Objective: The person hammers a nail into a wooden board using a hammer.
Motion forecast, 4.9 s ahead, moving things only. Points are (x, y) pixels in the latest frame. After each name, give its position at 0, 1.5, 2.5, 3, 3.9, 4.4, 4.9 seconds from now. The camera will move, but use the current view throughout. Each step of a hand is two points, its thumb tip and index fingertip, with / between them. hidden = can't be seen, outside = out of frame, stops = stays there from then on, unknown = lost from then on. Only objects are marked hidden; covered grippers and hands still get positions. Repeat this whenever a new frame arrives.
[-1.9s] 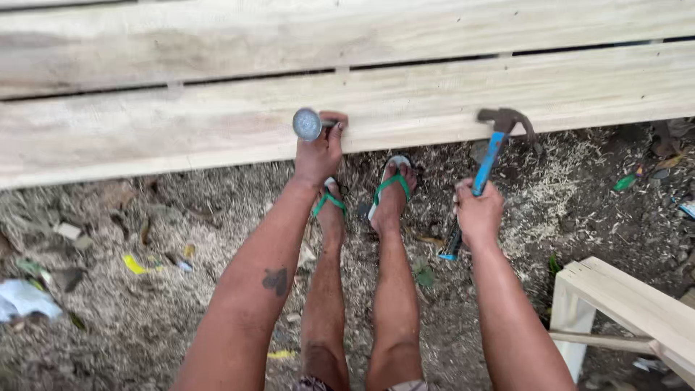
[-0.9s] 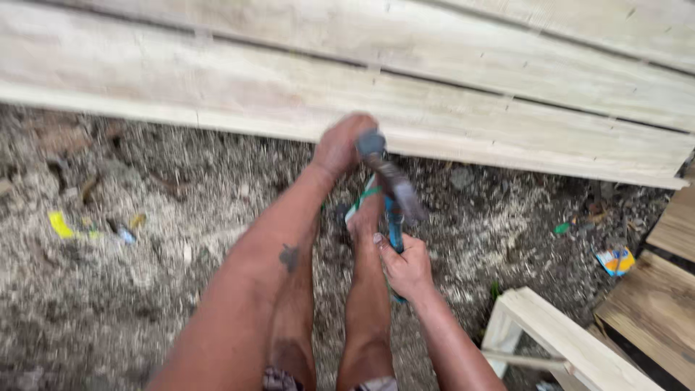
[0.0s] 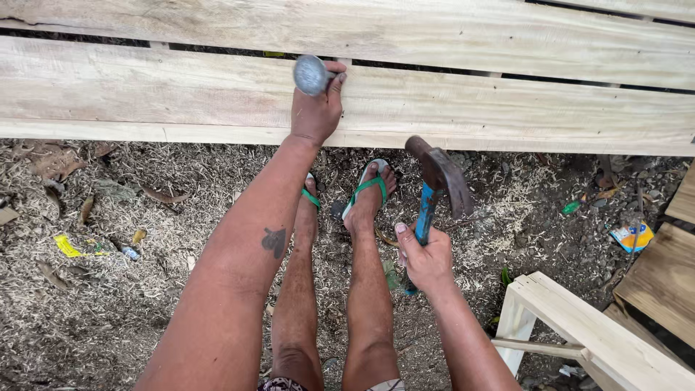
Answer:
claw hammer with blue handle: (428, 204) (425, 158) (446, 164) (435, 151) (430, 127) (416, 191) (296, 224)
metal valve-shaped nail punch: (319, 75) (326, 38) hidden hidden outside (124, 119) (129, 95)
left hand: (342, 79)/(342, 71) (344, 45)/(346, 39) outside/(335, 7) outside/(334, 11) outside (159, 103)/(159, 96) (152, 108)/(156, 106)
right hand: (400, 227)/(405, 246) (394, 184)/(402, 203) (411, 185)/(414, 193) (406, 178)/(409, 190) (396, 162)/(404, 175) (394, 210)/(399, 220) (274, 246)/(281, 252)

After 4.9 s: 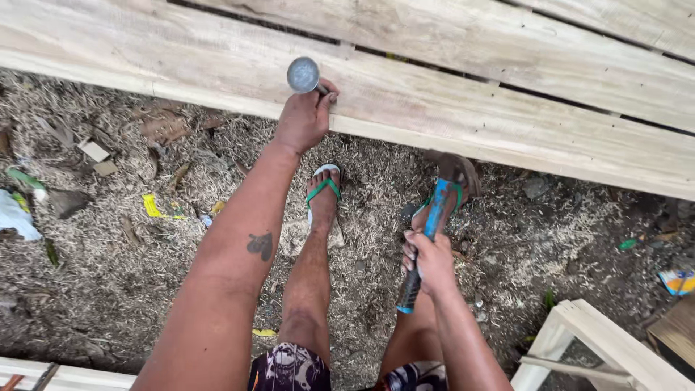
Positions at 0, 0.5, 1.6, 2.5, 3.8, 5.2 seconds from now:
claw hammer with blue handle: (434, 219) (452, 321) (410, 207) (390, 137) (430, 128) (442, 140)
metal valve-shaped nail punch: (314, 83) (352, 122) (318, 46) (358, 52) outside (337, 9)
left hand: (330, 97)/(331, 95) (334, 116)/(343, 106) (339, 52)/(339, 49) (345, 56)/(356, 48) outside outside
right hand: (410, 236)/(415, 242) (390, 263)/(394, 274) (381, 231)/(383, 236) (365, 170)/(370, 178) (405, 161)/(409, 174) (433, 164)/(436, 181)

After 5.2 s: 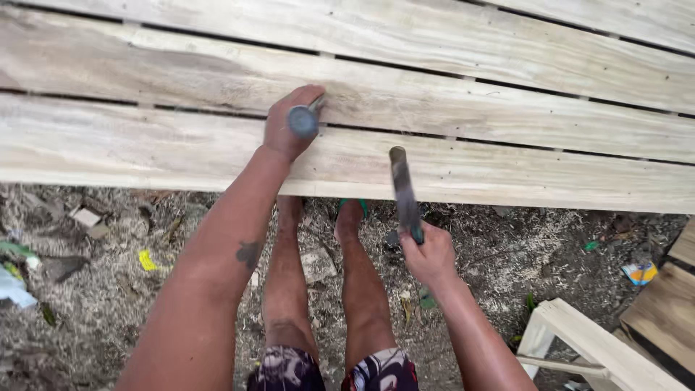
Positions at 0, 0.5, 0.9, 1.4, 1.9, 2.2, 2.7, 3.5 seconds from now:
claw hammer with blue handle: (409, 212) (330, 196) (392, 198) (398, 177) (387, 90) (443, 158) (442, 100) outside
metal valve-shaped nail punch: (309, 113) (314, 124) (296, 57) (314, 29) (348, 28) outside outside outside
left hand: (324, 105)/(324, 94) (319, 105)/(324, 91) (316, 51)/(318, 40) (333, 28)/(333, 19) (340, 27)/(346, 18) outside outside outside
right hand: (403, 234)/(408, 247) (339, 224)/(344, 226) (374, 213)/(377, 225) (382, 187)/(386, 201) (376, 97)/(386, 112) (422, 154)/(414, 173) (417, 117)/(419, 128) (424, 8)/(424, 38)

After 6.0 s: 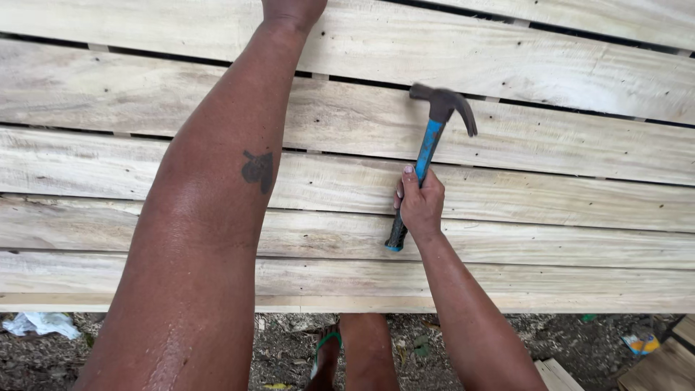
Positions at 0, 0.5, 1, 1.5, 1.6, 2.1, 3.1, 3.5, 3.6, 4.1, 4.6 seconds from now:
claw hammer with blue handle: (426, 157) (439, 70) (399, 5) (403, 152) (401, 158) (383, 159) (66, 158) (231, 282) (237, 278) (239, 263) (233, 298)
metal valve-shaped nail punch: hidden hidden hidden (202, 82) (170, 140) outside outside (34, 246) (55, 282) (24, 300) outside
right hand: (406, 164)/(402, 181) (420, 95)/(418, 114) (391, 22)/(404, 60) (392, 154)/(391, 172) (390, 158)/(392, 177) (379, 157)/(380, 176) (114, 171)/(138, 196) (240, 273)/(252, 271) (246, 285)/(258, 282) (238, 285)/(276, 268) outside

